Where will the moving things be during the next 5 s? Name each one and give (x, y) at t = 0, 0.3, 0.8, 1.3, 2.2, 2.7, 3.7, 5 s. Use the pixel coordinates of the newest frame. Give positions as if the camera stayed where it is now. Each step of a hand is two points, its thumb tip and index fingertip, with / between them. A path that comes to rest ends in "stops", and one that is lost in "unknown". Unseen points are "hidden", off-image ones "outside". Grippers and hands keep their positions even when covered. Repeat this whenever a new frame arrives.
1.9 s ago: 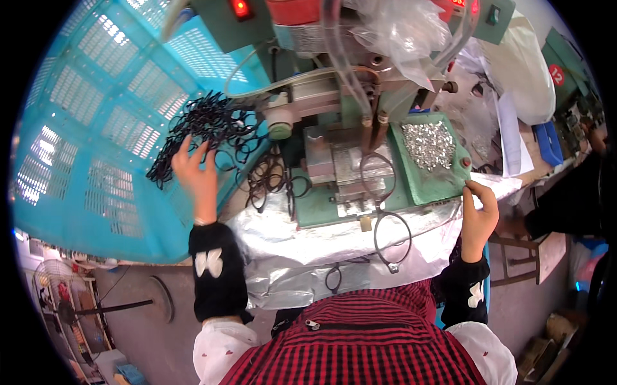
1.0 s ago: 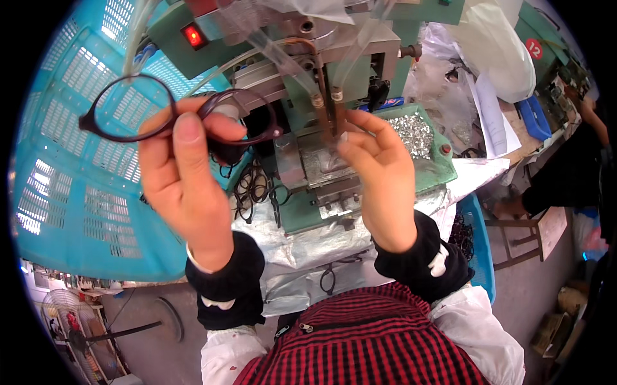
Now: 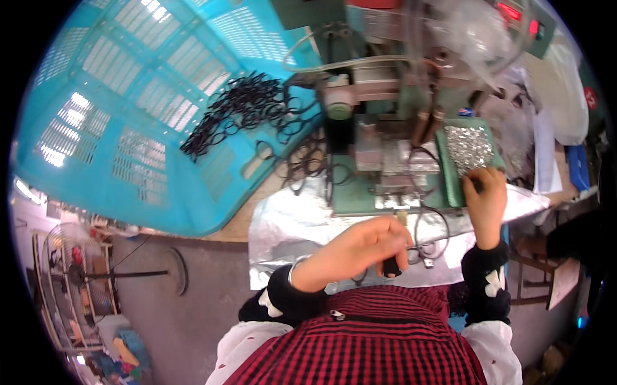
dark round eyeglass frame: hidden hidden (246, 159) (298, 163) (429, 201) (425, 203) (425, 203) hidden
dark round eyeglass frame: hidden hidden hidden hidden hidden hidden (289, 165) (423, 201)
left hand: (399, 232)/(406, 237) (243, 157)/(239, 155) (247, 152)/(244, 151) (289, 160)/(285, 158) (411, 213)/(417, 215) (327, 245)/(327, 248) (288, 160)/(288, 160) (386, 245)/(400, 232)
right hand: (470, 180)/(474, 178) (473, 167)/(477, 159) (492, 201)/(495, 195) (426, 146)/(438, 123) (488, 176)/(494, 163) (478, 177)/(481, 174) (427, 143)/(438, 114) (480, 180)/(485, 179)

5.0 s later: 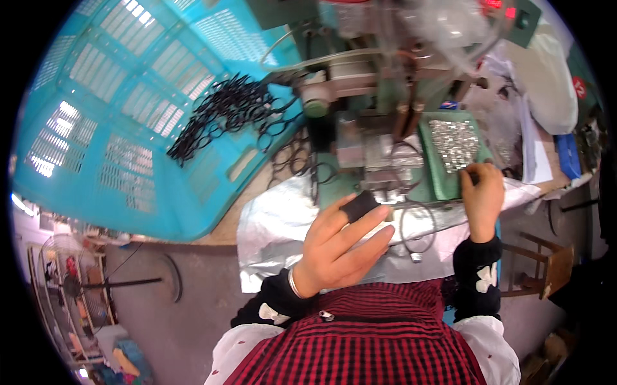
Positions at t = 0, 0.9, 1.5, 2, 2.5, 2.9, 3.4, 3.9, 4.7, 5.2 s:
dark round eyeglass frame: hidden (275, 177) (246, 155) (392, 198) (405, 201) (356, 259) stops
dark round eyeglass frame: hidden hidden hidden hidden hidden hidden (244, 166) (282, 166) (292, 125) (413, 198)
left hand: (372, 241)/(386, 228) (273, 170)/(267, 149) (255, 152)/(249, 130) (392, 211)/(402, 208) (386, 233)/(403, 224) (241, 148)/(245, 141) (244, 175)/(250, 171) (274, 168)/(277, 165) (228, 127)/(265, 119) (416, 216)/(412, 200)
right hand: (468, 173)/(472, 171) (465, 178)/(468, 169) (404, 136)/(417, 109) (462, 146)/(472, 119) (462, 172)/(466, 171) (463, 165)/(465, 159) (473, 195)/(477, 188) (409, 144)/(421, 117) (399, 139)/(416, 110) (454, 149)/(460, 119)

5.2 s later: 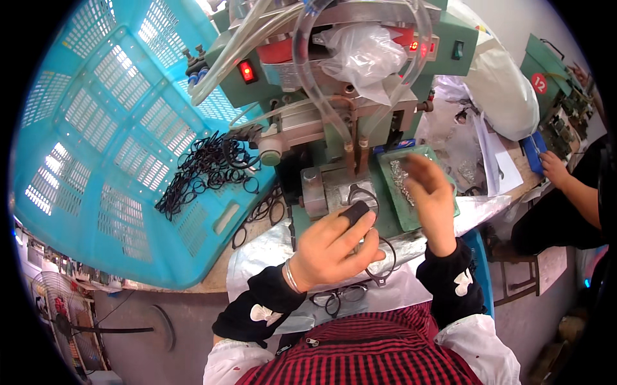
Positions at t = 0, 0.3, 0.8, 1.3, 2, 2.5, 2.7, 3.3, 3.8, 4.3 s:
dark round eyeglass frame: hidden hidden hidden hidden (256, 213) (264, 153) (362, 250) (369, 233) stops
dark round eyeglass frame: hidden hidden hidden hidden hidden hidden hidden hidden (203, 219) (222, 209)
left hand: (378, 248)/(371, 235) (377, 249)/(371, 231) (253, 230)/(246, 221) (233, 189)/(228, 177) (254, 217)/(263, 214) (272, 169)/(281, 149) (351, 225)/(367, 237) (323, 256)/(332, 257) (207, 213)/(202, 219) (213, 203)/(215, 206)
right hand: (410, 185)/(413, 157) (425, 209)/(428, 202) (429, 203)/(431, 200) (440, 209)/(441, 203) (367, 186)/(376, 161) (361, 194)/(367, 158) (399, 194)/(401, 162) (419, 190)/(421, 184) (421, 190)/(425, 185) (404, 197)/(404, 186)

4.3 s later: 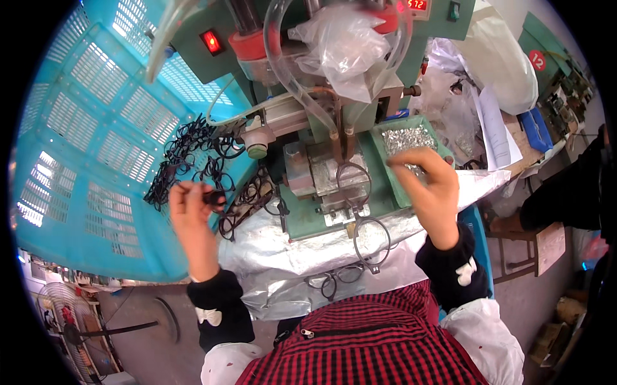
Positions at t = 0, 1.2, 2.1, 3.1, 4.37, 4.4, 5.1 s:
dark round eyeglass frame: (204, 194) (362, 209) (359, 219) (359, 219) hidden hidden hidden
dark round eyeglass frame: hidden hidden (221, 203) (215, 165) (361, 212) stops
left hand: (195, 189)/(198, 192) (354, 223)/(358, 224) (221, 206)/(216, 205) (211, 175)/(203, 162) (194, 168)/(194, 153) (197, 171)/(197, 158) (245, 200)/(245, 202)
right hand: (400, 170)/(398, 159) (428, 162)/(430, 149) (418, 167)/(417, 160) (348, 159)/(358, 125) (411, 149)/(412, 151) (412, 150)/(412, 151) (381, 164)/(379, 155)

